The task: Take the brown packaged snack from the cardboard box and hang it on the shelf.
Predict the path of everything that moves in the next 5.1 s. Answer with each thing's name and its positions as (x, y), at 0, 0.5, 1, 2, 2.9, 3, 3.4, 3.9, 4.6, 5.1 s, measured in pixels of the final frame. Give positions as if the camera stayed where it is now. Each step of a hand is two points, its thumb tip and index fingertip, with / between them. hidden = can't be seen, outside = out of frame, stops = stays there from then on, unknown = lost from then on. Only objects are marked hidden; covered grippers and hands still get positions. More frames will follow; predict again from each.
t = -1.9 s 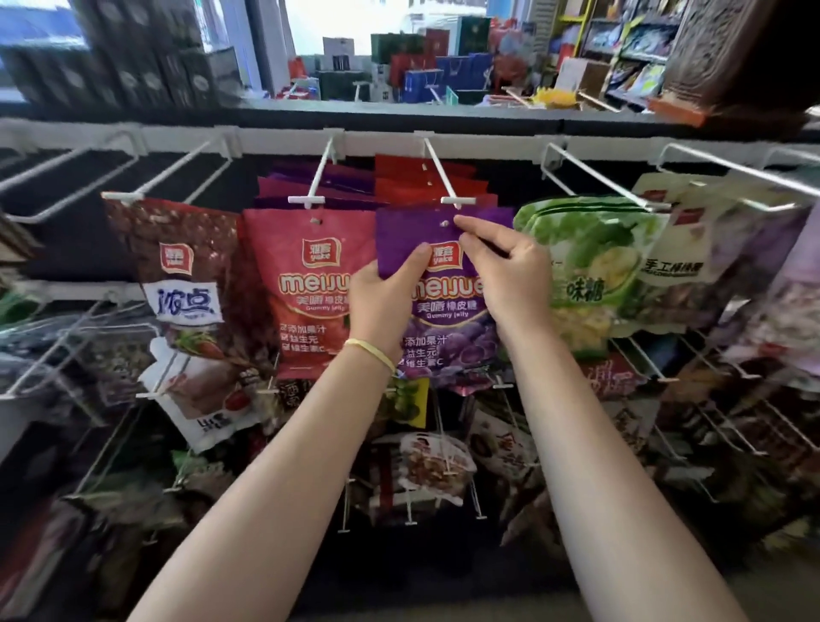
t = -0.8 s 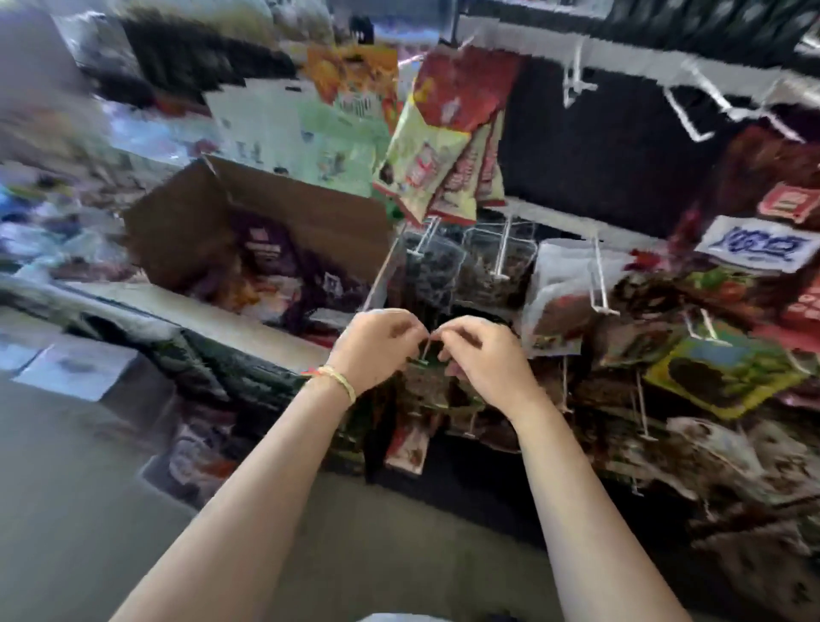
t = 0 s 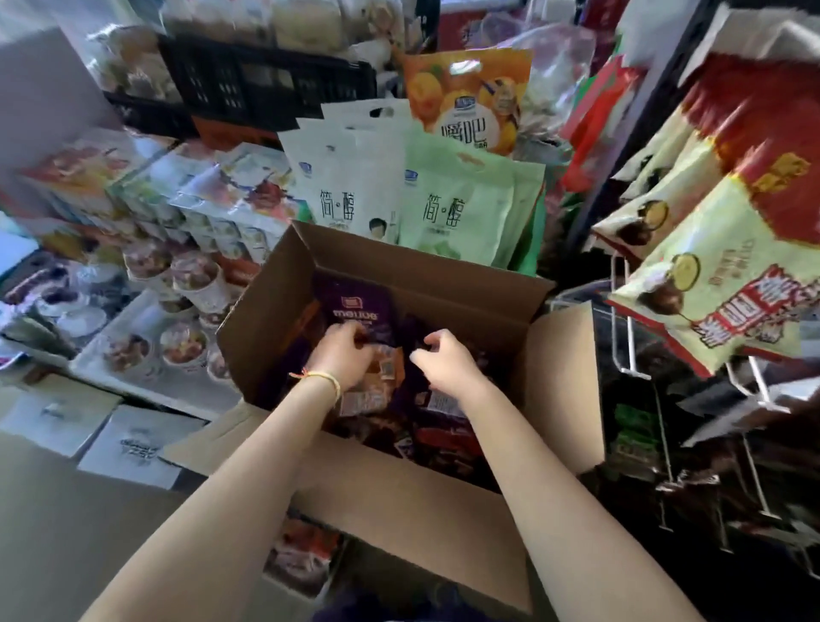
purple Meijue gummy bag: (356, 314) (363, 313) (384, 322) outside outside outside outside outside outside outside
left hand: (371, 345)/(363, 327) (346, 320)/(340, 279) (357, 280)/(326, 257) outside outside outside outside outside outside (539, 455)/(549, 465)
right hand: (412, 349)/(424, 339) (372, 315)/(381, 294) (406, 288)/(399, 287) outside outside outside outside outside outside (634, 490)/(624, 490)

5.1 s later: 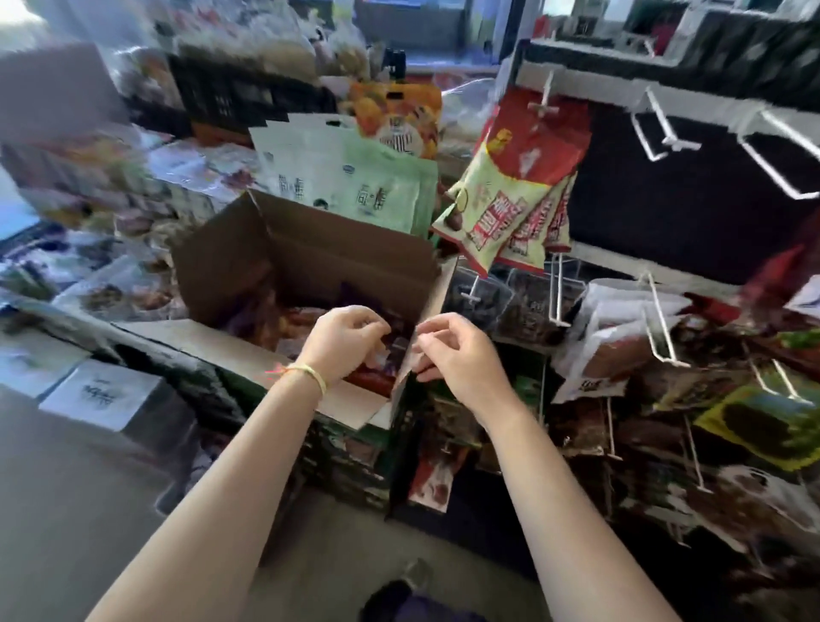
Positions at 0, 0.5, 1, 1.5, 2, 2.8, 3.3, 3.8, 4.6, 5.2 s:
purple grape candy bag with white label: hidden (347, 329) (357, 328) (330, 269) (304, 215) (602, 259) outside outside outside outside
left hand: (379, 329)/(386, 337) (323, 306)/(328, 313) (315, 332)/(321, 337) (296, 254)/(308, 269) (301, 194)/(321, 206) (617, 239)/(617, 221) outside outside (755, 280)/(760, 270) (353, 287)/(360, 296)
right hand: (425, 338)/(418, 337) (350, 288)/(363, 288) (350, 350)/(365, 333) (359, 279)/(354, 280) (349, 196)/(341, 229) (655, 230)/(655, 218) outside outside outside (372, 293)/(367, 308)

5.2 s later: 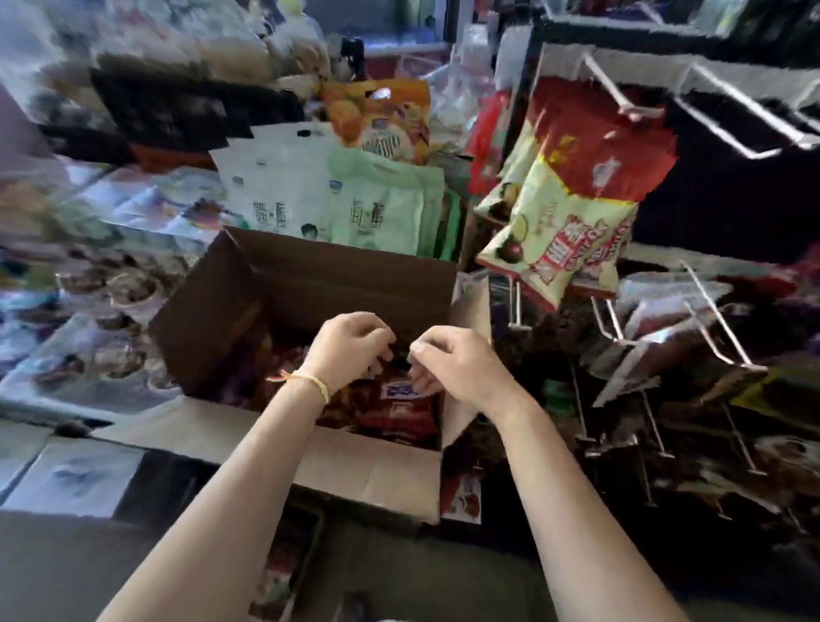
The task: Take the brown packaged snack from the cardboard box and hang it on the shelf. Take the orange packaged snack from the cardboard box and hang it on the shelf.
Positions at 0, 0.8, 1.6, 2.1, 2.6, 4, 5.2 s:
red strawberry candy bag: (400, 404) (387, 391) (343, 324) (562, 372) outside outside hidden
left hand: (383, 337)/(394, 347) (335, 385)/(333, 397) (351, 291)/(341, 301) (561, 282)/(536, 238) outside outside (301, 383)/(300, 385)
right hand: (413, 346)/(411, 365) (375, 407)/(375, 407) (316, 336)/(357, 278) (583, 325)/(576, 313) outside outside (336, 387)/(346, 384)

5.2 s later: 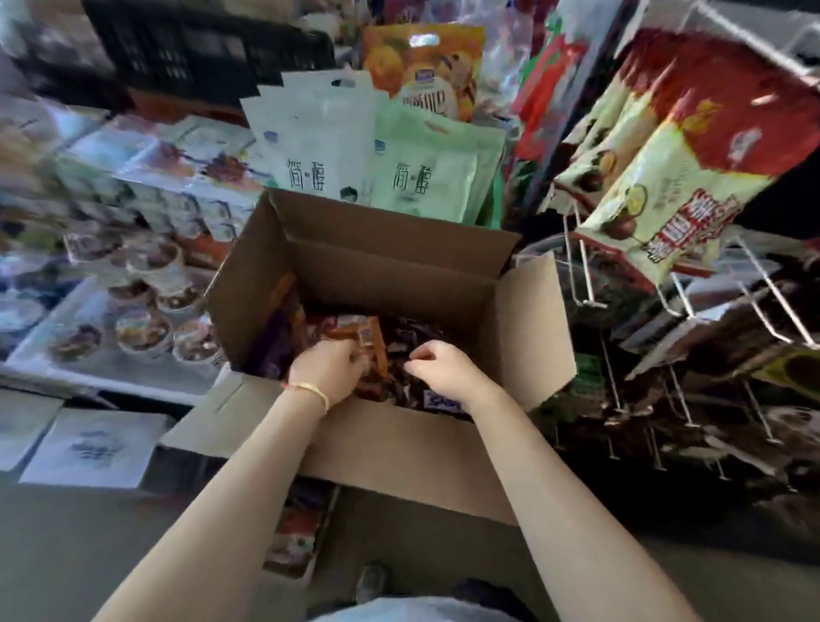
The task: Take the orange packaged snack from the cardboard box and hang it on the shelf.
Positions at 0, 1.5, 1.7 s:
brown candy bag with white label: (436, 395) (428, 281) (447, 297)
left hand: (360, 358)/(355, 359) (415, 252)/(415, 240) (445, 212)/(447, 218)
right hand: (402, 364)/(407, 359) (490, 225)/(468, 219) (519, 221)/(510, 244)

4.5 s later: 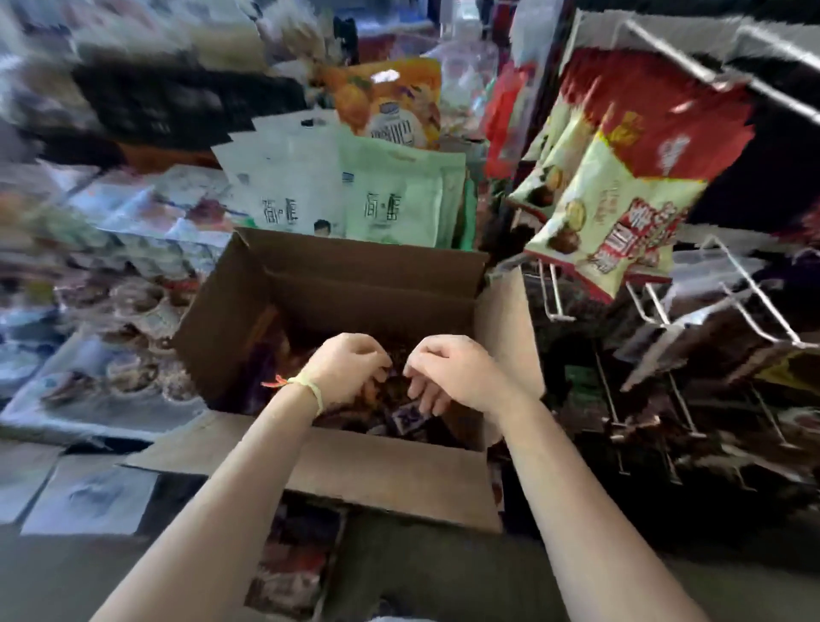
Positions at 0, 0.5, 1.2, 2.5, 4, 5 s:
orange candy bag: (371, 380) (334, 373) (337, 379) (477, 212) outside outside
left hand: (381, 359)/(388, 370) (320, 385)/(309, 373) (329, 379)/(323, 367) (448, 215)/(476, 166) outside (633, 311)/(652, 324)
right hand: (417, 360)/(410, 378) (352, 386)/(366, 402) (352, 371)/(357, 372) (528, 112)/(507, 186) outside (666, 308)/(655, 326)

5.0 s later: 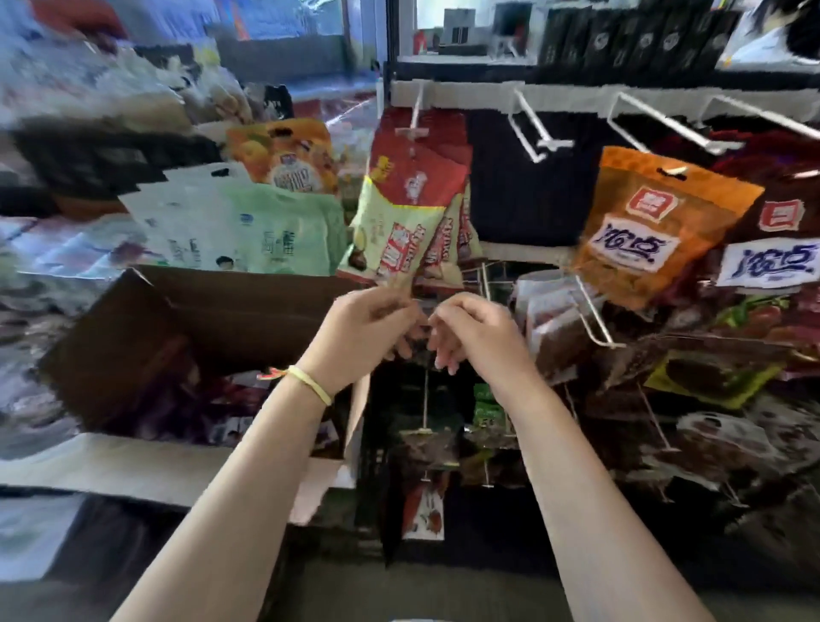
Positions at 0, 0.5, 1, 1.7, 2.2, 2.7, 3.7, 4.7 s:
brown candy bag with white label: (276, 434) (276, 434) (301, 431) (223, 331) (174, 309) (491, 298) (661, 248) (555, 246)
left hand: (410, 314)/(420, 324) (228, 414)/(224, 422) (245, 411)/(246, 419) (228, 374)/(213, 314) (167, 230)/(192, 221) (494, 212)/(498, 200) (626, 172)/(625, 183) (255, 344)/(267, 347)
right hand: (442, 312)/(432, 327) (272, 409)/(279, 409) (288, 447)/(305, 445) (250, 345)/(241, 323) (179, 292)/(188, 267) (499, 230)/(492, 227) (711, 173)/(694, 185) (289, 356)/(284, 370)

